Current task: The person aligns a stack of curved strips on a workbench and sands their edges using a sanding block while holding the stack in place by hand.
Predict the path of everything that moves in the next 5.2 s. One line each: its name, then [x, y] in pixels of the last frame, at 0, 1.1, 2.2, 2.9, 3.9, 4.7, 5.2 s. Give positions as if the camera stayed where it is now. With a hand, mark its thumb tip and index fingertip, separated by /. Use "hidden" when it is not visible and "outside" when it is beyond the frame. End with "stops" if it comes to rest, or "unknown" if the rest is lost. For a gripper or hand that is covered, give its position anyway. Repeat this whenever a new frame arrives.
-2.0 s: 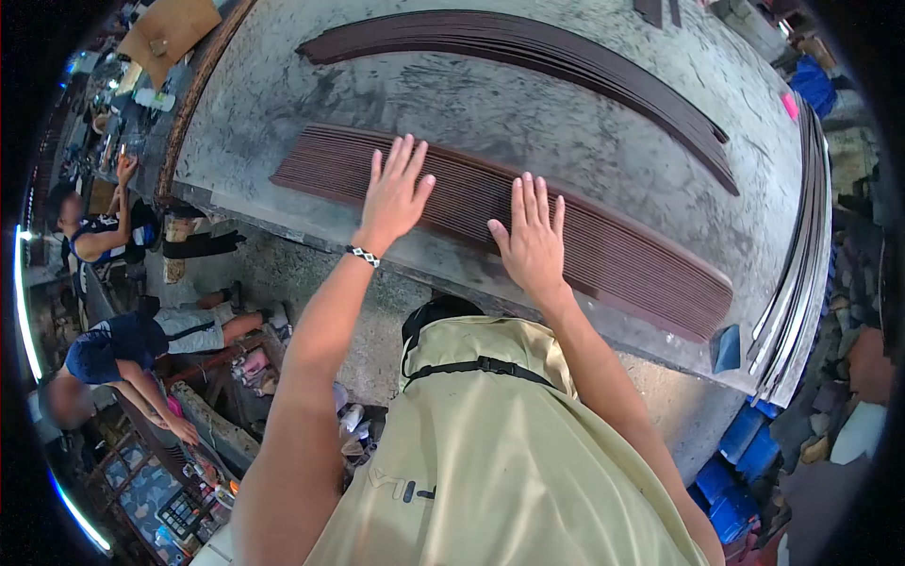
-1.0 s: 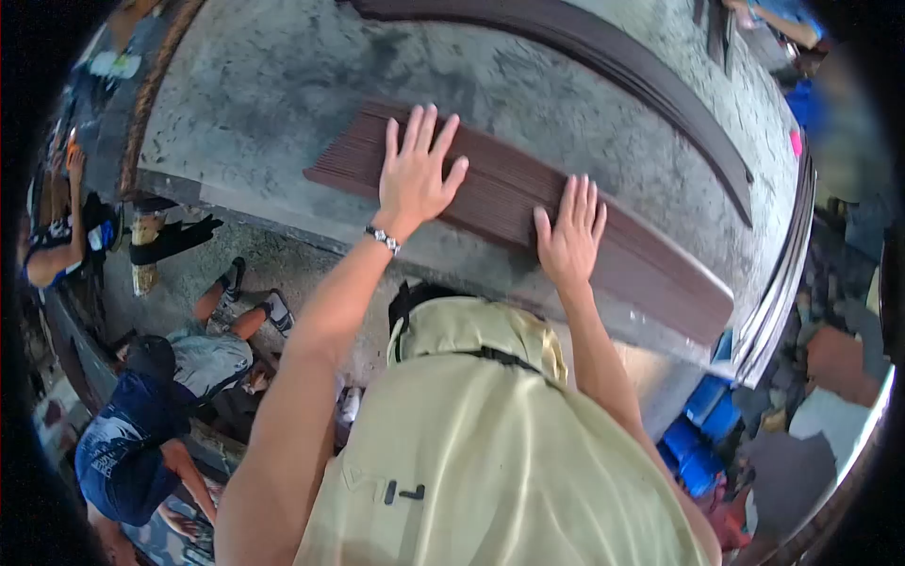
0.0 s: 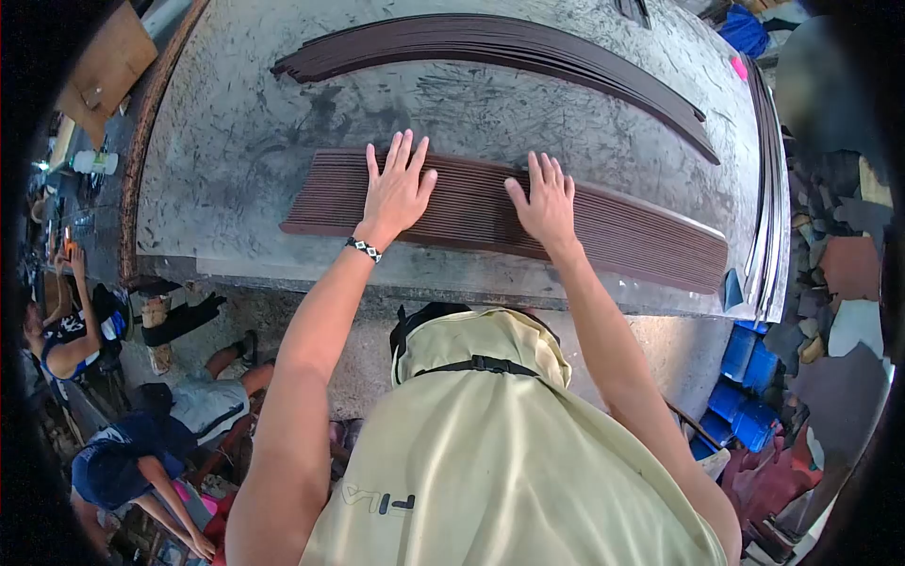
stack of brown leather strips: [488, 205] [538, 224] [483, 206] [481, 208] [502, 212] [526, 217] [578, 221]
left hand: [431, 172]/[421, 139] [461, 148]/[446, 160] [270, 197]/[287, 181] [272, 183]/[291, 165] [417, 165]/[404, 134] [440, 186]/[432, 150] [564, 201]/[560, 172]
right hand: [511, 183]/[533, 154] [703, 226]/[705, 229] [521, 168]/[535, 174] [518, 166]/[534, 170] [518, 186]/[544, 161] [547, 217]/[580, 192] [658, 221]/[676, 210]

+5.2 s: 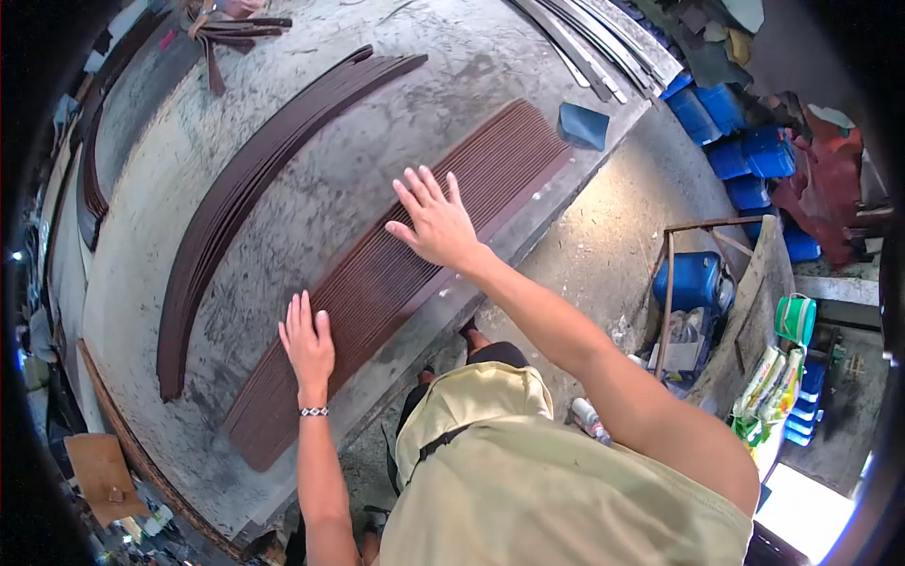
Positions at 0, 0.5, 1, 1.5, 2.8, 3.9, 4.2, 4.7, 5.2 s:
blue sanding block: [583, 126] [583, 126] [434, 215] [370, 260] [440, 220] [421, 236] [519, 157] [451, 197] [411, 288]
left hand: [320, 314]/[302, 294] [322, 296]/[307, 296] [333, 290]/[307, 284] [338, 301]/[304, 284] [338, 301]/[306, 285] [334, 301]/[306, 285] [329, 304]/[306, 286] [392, 336]/[343, 284] unknown
right hand: [389, 226]/[402, 182] [551, 118]/[575, 102] [445, 235]/[415, 207] [387, 280]/[353, 253] [466, 238]/[428, 211] [434, 256]/[412, 222] [512, 181]/[506, 144] [471, 205]/[461, 171] [440, 286]/[411, 255]

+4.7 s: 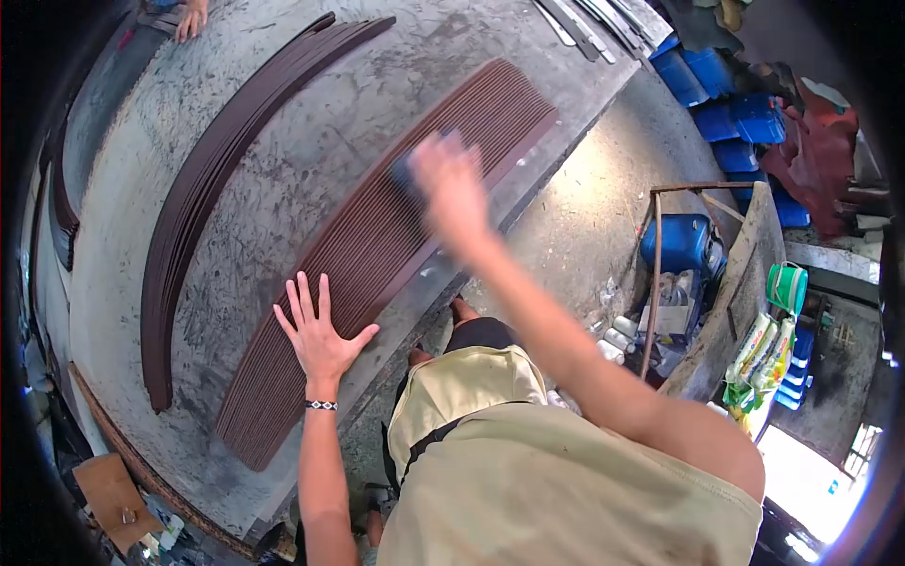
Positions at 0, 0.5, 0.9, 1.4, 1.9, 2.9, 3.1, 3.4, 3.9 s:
blue sanding block: [427, 168] [389, 271] [375, 247] [364, 233] [461, 117] [423, 167] [260, 371] [370, 208] [332, 269]
right hand: [450, 175]/[437, 140] [421, 266]/[387, 235] [390, 268]/[364, 233] [394, 243]/[350, 227] [453, 138]/[437, 115] [413, 179]/[416, 153] [283, 379]/[246, 365] [378, 224]/[350, 201] [364, 283]/[315, 272]

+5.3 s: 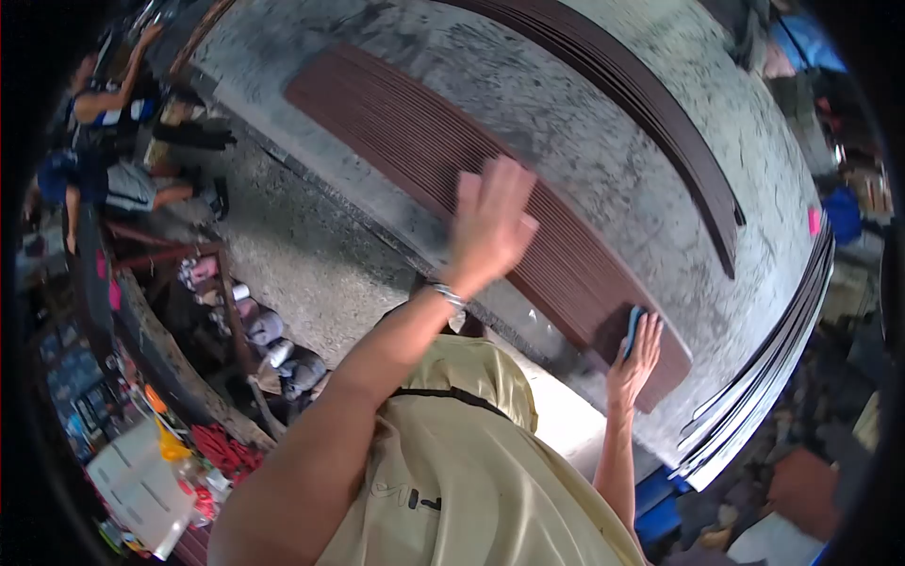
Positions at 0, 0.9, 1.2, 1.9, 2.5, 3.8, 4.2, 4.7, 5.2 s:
blue sanding block: [638, 331] [460, 188] [302, 91] [321, 97] [348, 93] [362, 126] [436, 162] [519, 204] [329, 68]
left hand: [534, 220]/[528, 175] [359, 157]/[315, 123] [360, 158]/[324, 126] [361, 156]/[320, 122] [359, 148]/[317, 116] [364, 153]/[315, 119] [363, 155]/[314, 118] [352, 143]/[298, 99] [355, 148]/[302, 103]
right hand: [625, 339]/[643, 314] [451, 224]/[436, 182] [293, 116]/[286, 93] [316, 126]/[305, 96] [339, 120]/[333, 88] [353, 157]/[340, 121] [418, 197]/[413, 150] [505, 226]/[508, 181] [308, 94]/[315, 64]

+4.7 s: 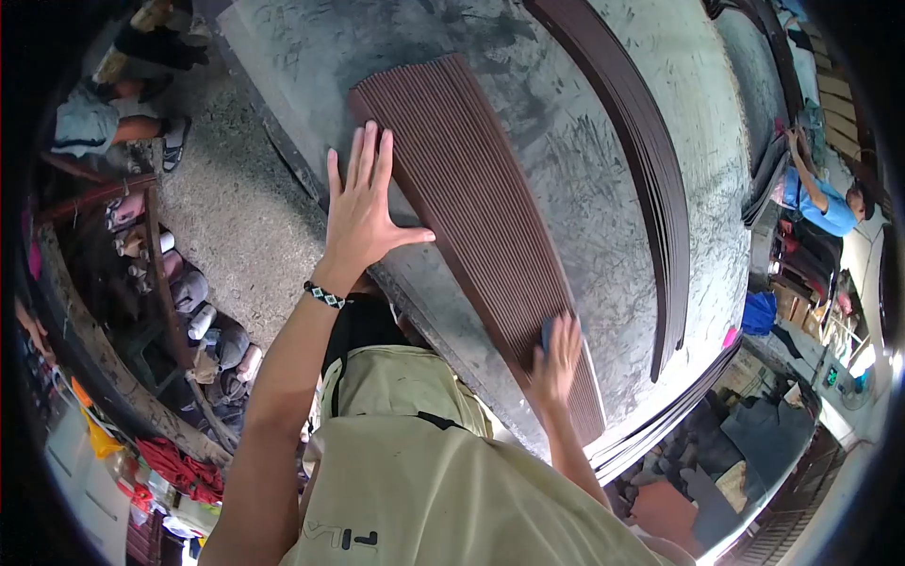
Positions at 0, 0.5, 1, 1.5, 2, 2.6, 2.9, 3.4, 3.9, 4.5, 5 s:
blue sanding block: [557, 338] [445, 108] [444, 120] [543, 349] [560, 370] [596, 422] [564, 360] [545, 381] [561, 391] [584, 399] [458, 143]
left hand: [435, 232]/[380, 131] [434, 237]/[381, 134] [426, 230]/[383, 138] [437, 236]/[387, 133] [518, 226]/[536, 178] [549, 264]/[560, 238] [549, 265]/[557, 236] [551, 263]/[558, 234] [551, 264]/[563, 238] [464, 107]/[480, 71] [445, 70]/[449, 48]
right hand: [536, 347]/[556, 315] [399, 130]/[427, 87] [394, 143]/[418, 98] [515, 347]/[546, 327] [535, 374]/[567, 353] [589, 417]/[606, 412] [544, 363]/[576, 352] [523, 386]/[555, 373] [541, 397]/[569, 386] [579, 394]/[594, 393] [410, 153]/[447, 113]

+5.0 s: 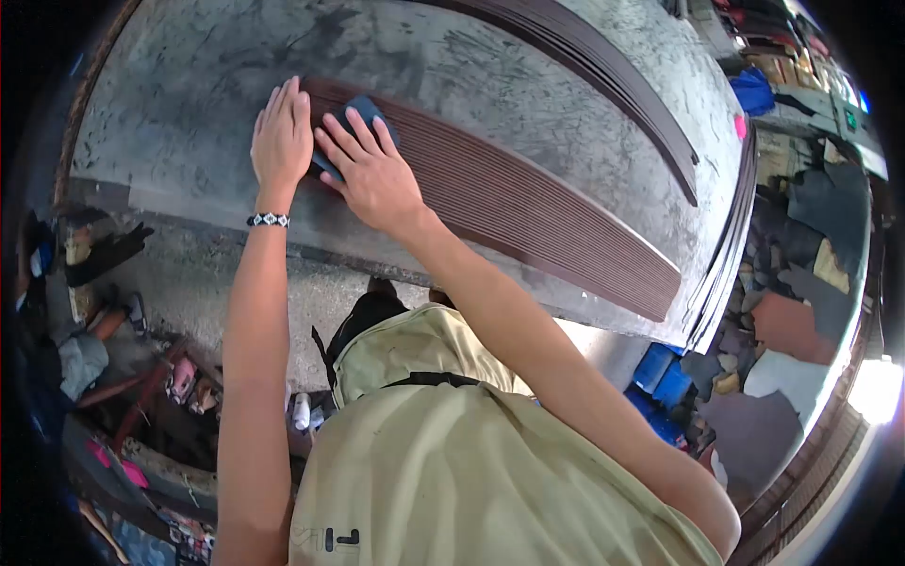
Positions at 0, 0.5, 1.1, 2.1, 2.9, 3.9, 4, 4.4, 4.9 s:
blue sanding block: [355, 137] [643, 285] [647, 276] [667, 279] [681, 282] [660, 270] [657, 264] [664, 269] [668, 273]
left hand: [303, 97]/[296, 79] [301, 91]/[298, 79] [673, 257]/[672, 245] [689, 224]/[682, 258] [687, 222]/[682, 256] unknown
right hand: [328, 173]/[328, 126] [637, 277]/[652, 277] [638, 287]/[647, 270] [657, 268]/[666, 258] [669, 272]/[677, 265] [653, 257]/[662, 250] [638, 257]/[648, 246] [648, 260]/[659, 250] [648, 255]/[657, 249]

